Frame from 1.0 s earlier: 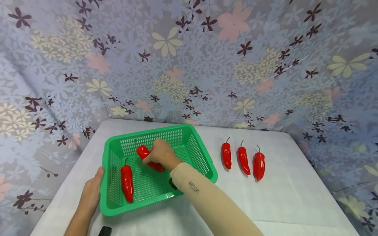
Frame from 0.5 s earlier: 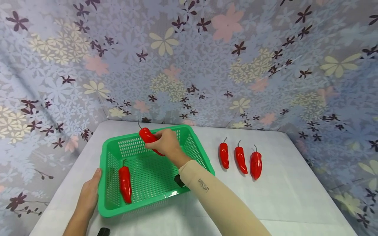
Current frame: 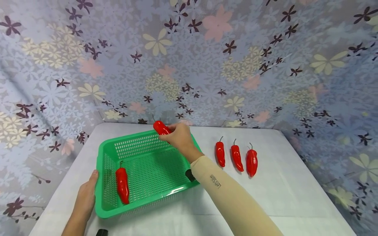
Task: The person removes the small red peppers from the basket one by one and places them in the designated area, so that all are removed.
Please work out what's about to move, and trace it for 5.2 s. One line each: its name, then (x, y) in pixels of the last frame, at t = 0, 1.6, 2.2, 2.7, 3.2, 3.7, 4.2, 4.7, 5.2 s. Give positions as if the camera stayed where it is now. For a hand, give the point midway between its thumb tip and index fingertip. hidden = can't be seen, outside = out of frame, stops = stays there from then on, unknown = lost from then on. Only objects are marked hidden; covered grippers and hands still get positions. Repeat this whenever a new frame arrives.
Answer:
red pepper: (165, 132) (271, 147) (268, 162) (268, 164) stops
right hand: (168, 133) (274, 147) (272, 161) (272, 164) (282, 153) (278, 150) (260, 140) (235, 131) (209, 127)

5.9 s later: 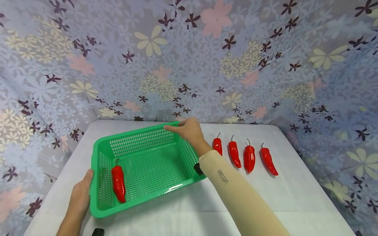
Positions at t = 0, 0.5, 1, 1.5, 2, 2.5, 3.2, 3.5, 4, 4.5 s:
red pepper: (119, 183) (119, 183) (119, 183) (119, 183) (120, 181) (121, 180) (138, 163) (149, 156) (165, 145) (187, 132)
right hand: (176, 127) (152, 146) (130, 167) (124, 174) (123, 176) (126, 175) (143, 160) (153, 153) (170, 143) (191, 133)

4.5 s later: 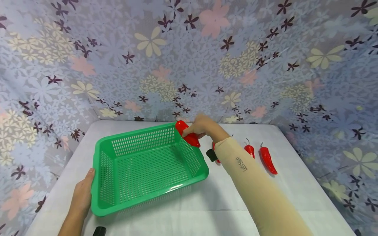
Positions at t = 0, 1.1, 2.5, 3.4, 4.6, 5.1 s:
red pepper: (187, 134) (252, 140) (282, 164) stops
right hand: (192, 134) (255, 140) (287, 163) (288, 165) (293, 155) (277, 140)

